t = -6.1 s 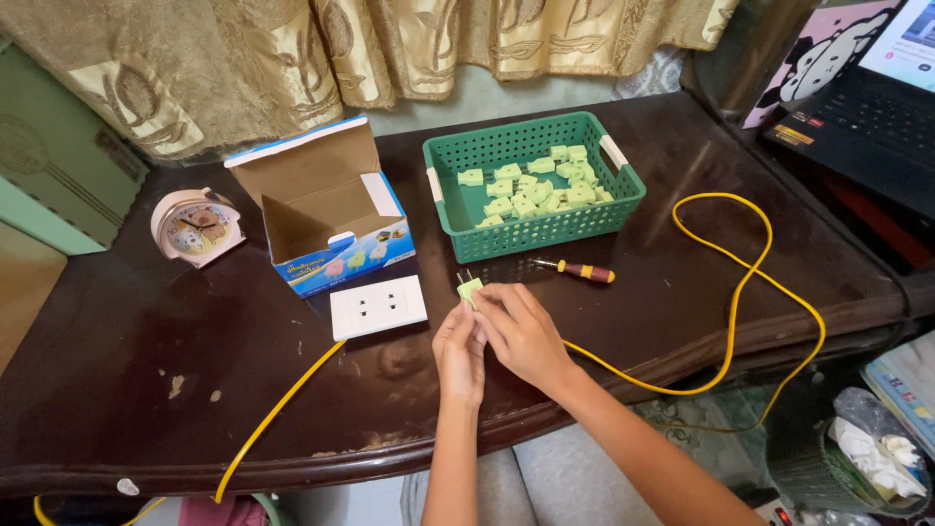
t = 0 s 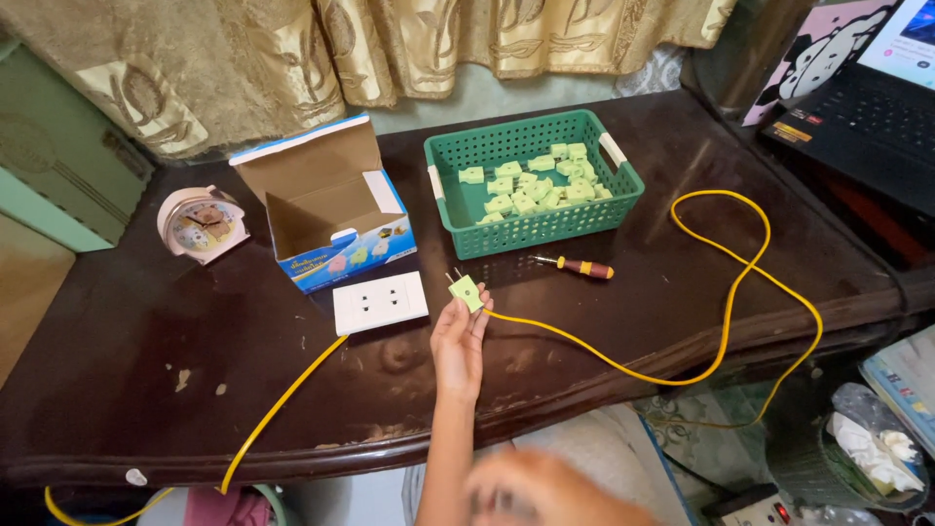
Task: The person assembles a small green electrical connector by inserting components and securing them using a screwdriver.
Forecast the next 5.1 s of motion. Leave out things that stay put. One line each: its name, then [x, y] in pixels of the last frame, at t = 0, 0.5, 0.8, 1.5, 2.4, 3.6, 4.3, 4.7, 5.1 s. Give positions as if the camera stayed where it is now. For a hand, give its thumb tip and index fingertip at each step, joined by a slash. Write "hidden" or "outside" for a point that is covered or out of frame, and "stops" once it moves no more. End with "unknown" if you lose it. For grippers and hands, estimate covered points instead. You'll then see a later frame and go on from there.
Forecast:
red and yellow screwdriver: [577, 266] [575, 265] [567, 272] [523, 305] [496, 297] [495, 300] [504, 301] [494, 295] [504, 300]
right hand: [483, 489]/[489, 468] [577, 277]/[588, 254] [561, 283]/[567, 269] [515, 313]/[522, 306] [500, 296]/[510, 297] [496, 308]/[510, 301] [495, 315]/[510, 305] [498, 293]/[512, 305] [488, 315]/[506, 288]

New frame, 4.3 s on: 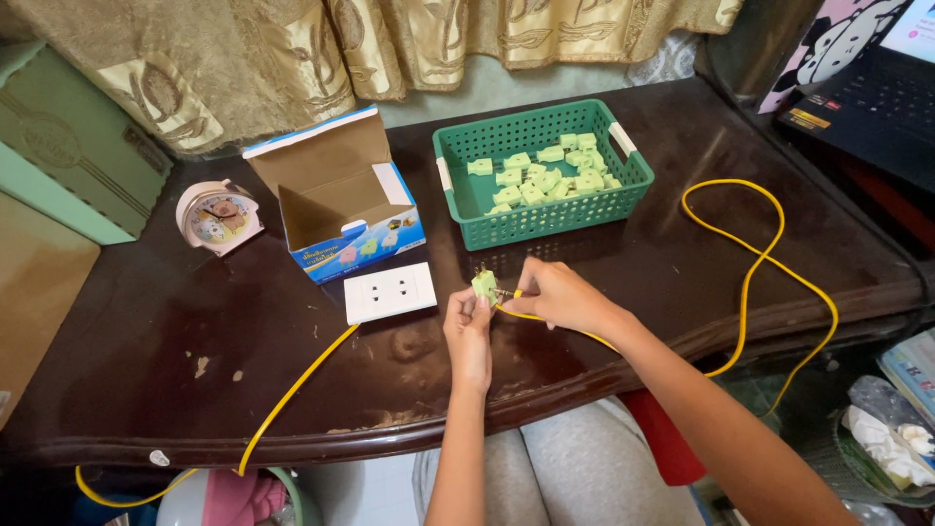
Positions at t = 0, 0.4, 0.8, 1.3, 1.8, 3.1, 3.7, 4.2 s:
red and yellow screwdriver: [519, 295] [509, 289] [519, 293] [505, 289] [516, 296] hidden hidden [510, 318]
right hand: [510, 309]/[525, 299] [513, 287]/[527, 299] [502, 309]/[521, 282] [507, 286]/[523, 295] [507, 315]/[521, 295] [502, 303]/[520, 300] [497, 297]/[516, 310] [506, 299]/[502, 319]

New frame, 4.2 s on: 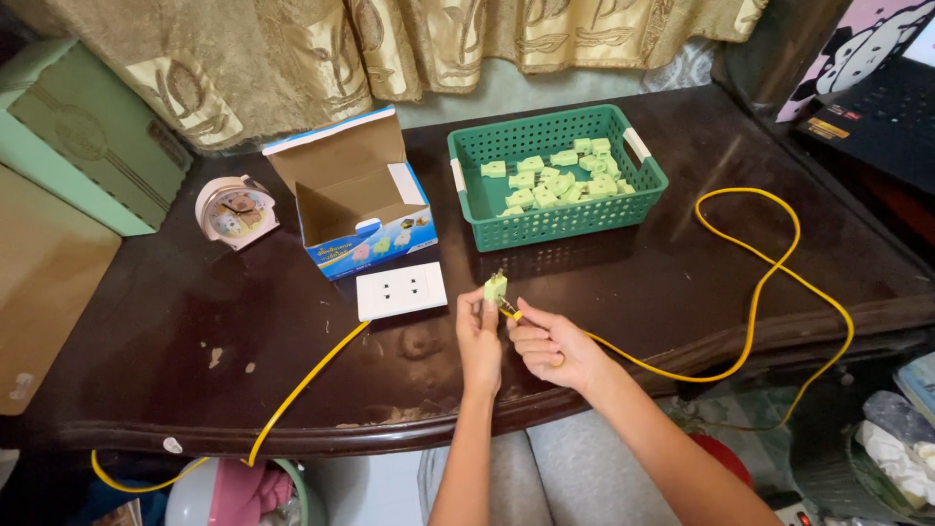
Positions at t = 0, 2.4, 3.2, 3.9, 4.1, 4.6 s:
light green electrical plug: [495, 288] [490, 299] [489, 297] [444, 261] [427, 263] [426, 273]
red and yellow screwdriver: [523, 321] [606, 284] stops
yellow cable: [757, 292] [761, 294] [756, 289] [706, 263] [691, 268] [690, 288]
left hand: [488, 302]/[490, 292] [487, 310]/[489, 303] [493, 307]/[485, 284] [434, 301]/[343, 278] [444, 307]/[358, 280] [440, 306]/[368, 285]

